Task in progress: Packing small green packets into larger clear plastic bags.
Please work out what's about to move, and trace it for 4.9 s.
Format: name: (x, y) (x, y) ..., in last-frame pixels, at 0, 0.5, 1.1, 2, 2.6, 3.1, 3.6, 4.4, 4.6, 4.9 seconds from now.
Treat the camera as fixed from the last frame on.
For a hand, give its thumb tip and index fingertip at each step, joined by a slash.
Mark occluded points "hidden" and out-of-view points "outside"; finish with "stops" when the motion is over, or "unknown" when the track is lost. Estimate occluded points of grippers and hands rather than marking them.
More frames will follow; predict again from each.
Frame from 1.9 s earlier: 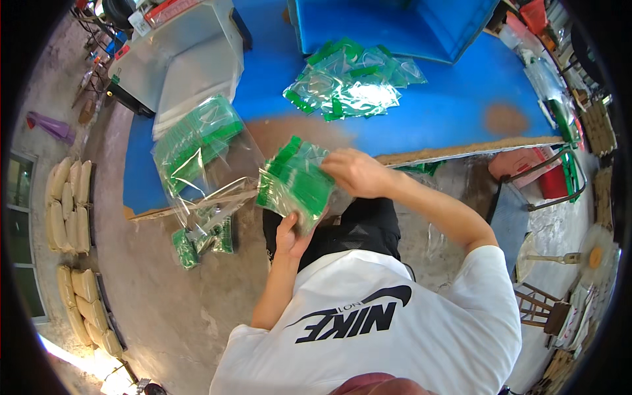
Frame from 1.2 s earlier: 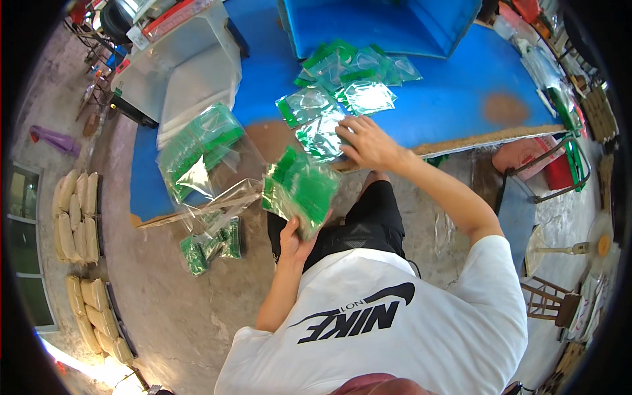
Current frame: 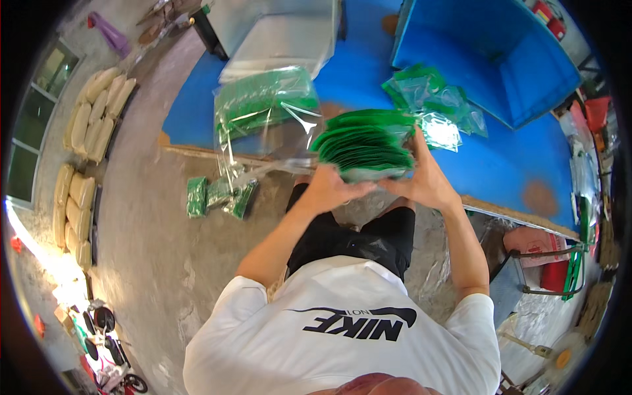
thick stack of green packets: (365, 145) (360, 130) (378, 119) (401, 141) (406, 190) (376, 207) (380, 140) (310, 112) stops
large clear plastic bag with green packets: (267, 117) (267, 117) (267, 117) (267, 117) (267, 117) (267, 117) (268, 120) (293, 129) (301, 132) (301, 133)
left hand: (365, 187)/(357, 139) (365, 156)/(338, 98) (378, 159)/(353, 102) (387, 184)/(381, 138) (377, 238)/(396, 195) (355, 205)/(335, 153) (251, 145)/(251, 135) (358, 124)/(355, 116) (265, 90)/(261, 86) (264, 102)/(276, 98)
right hand: (380, 185)/(397, 117) (363, 164)/(383, 116) (369, 159)/(377, 131) (384, 184)/(390, 154) (402, 208)/(373, 215) (370, 227)/(389, 175) (379, 159)/(410, 124) (324, 114)/(317, 107) (316, 110)/(313, 109) (319, 108)/(344, 107)

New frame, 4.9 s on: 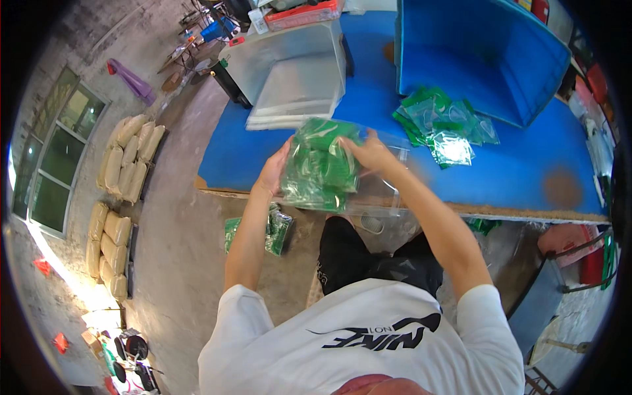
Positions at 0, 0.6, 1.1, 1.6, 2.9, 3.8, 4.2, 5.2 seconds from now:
thick stack of green packets: (329, 146) (343, 141) (346, 143) (380, 147) (379, 149) (379, 149) (395, 150) hidden
large clear plastic bag with green packets: (326, 166) (343, 167) (343, 176) (361, 169) (352, 172) (362, 181) (362, 177) (343, 139)
left hand: (287, 141)/(299, 136) (305, 148)/(308, 137) (321, 170)/(317, 134) (340, 168)/(352, 135) (288, 200)/(276, 185) (298, 172)/(300, 163) (309, 227)/(323, 220) (252, 116)/(260, 118)
right hand: (338, 142)/(362, 137) (354, 166)/(368, 147) (349, 198)/(364, 164) (348, 211)/(350, 205) (322, 249)/(323, 245) (448, 225)/(448, 216) (426, 215)/(420, 208) (415, 88)/(412, 91)

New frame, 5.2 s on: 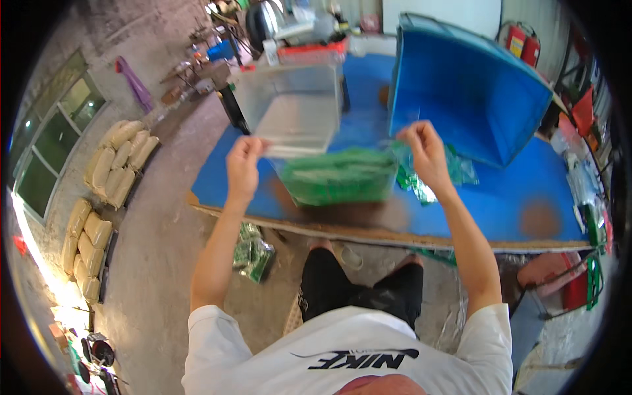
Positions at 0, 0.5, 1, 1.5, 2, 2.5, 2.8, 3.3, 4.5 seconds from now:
large clear plastic bag with green packets: (338, 174) (336, 190) (337, 215) (339, 215) (326, 262) (245, 250) (240, 242) (229, 222) (229, 222)
loose pile of green packets: (434, 173) (434, 173) (434, 173) (434, 173) (434, 173) (434, 173) (422, 169) (413, 184) (409, 180)
left hand: (258, 142)/(265, 145) (273, 171)/(277, 176) (285, 214)/(287, 224) (319, 206)/(292, 190) (290, 258)/(310, 259) (222, 272)/(241, 271) (280, 262)/(302, 269) (343, 248)/(354, 255) (343, 256)/(344, 250)
right hand: (407, 133)/(404, 136) (401, 153)/(399, 168) (400, 202)/(401, 214) (365, 200)/(382, 180) (346, 243)/(353, 246) (430, 189)/(438, 174) (404, 176)/(415, 156) (395, 220)/(409, 196) (393, 205)/(391, 194)

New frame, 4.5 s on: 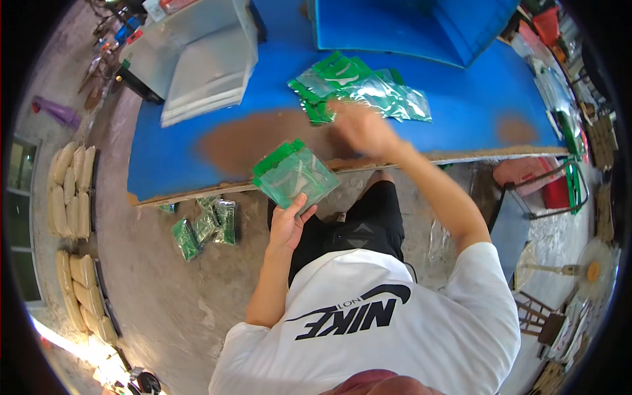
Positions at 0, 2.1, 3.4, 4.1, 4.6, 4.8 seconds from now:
loose pile of green packets: (357, 92) (357, 92) (357, 92) (357, 92) (357, 92) (329, 84)
fanned stack of green packets: (294, 176) (311, 176) (322, 178) (269, 186) (273, 178) (274, 191)
left hand: (302, 196)/(302, 188) (315, 193)/(317, 182) (320, 197)/(320, 184) (267, 212)/(264, 195) (274, 206)/(275, 191) (277, 219)/(276, 201)
right hand: (344, 125)/(338, 113) (360, 152)/(357, 133) (357, 169)/(354, 155) (283, 139)/(289, 126) (308, 133)/(313, 119) (326, 118)/(337, 92)

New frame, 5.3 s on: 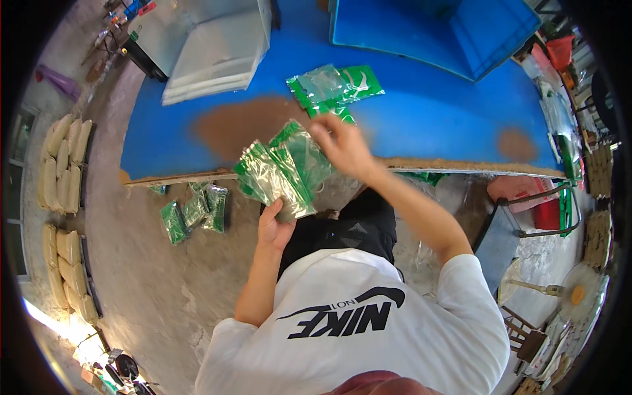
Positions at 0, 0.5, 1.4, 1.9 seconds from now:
fanned stack of green packets: (279, 176) (254, 186) (261, 186) (269, 178)
single green and clear packet: (336, 118) (336, 118) (326, 122) (307, 171)
left hand: (277, 204)/(281, 186) (259, 209)/(263, 191) (264, 203)/(267, 190) (270, 206)/(268, 178)
right hand: (314, 129)/(318, 119) (291, 168)/(286, 144) (336, 115)/(336, 108) (301, 137)/(303, 134)

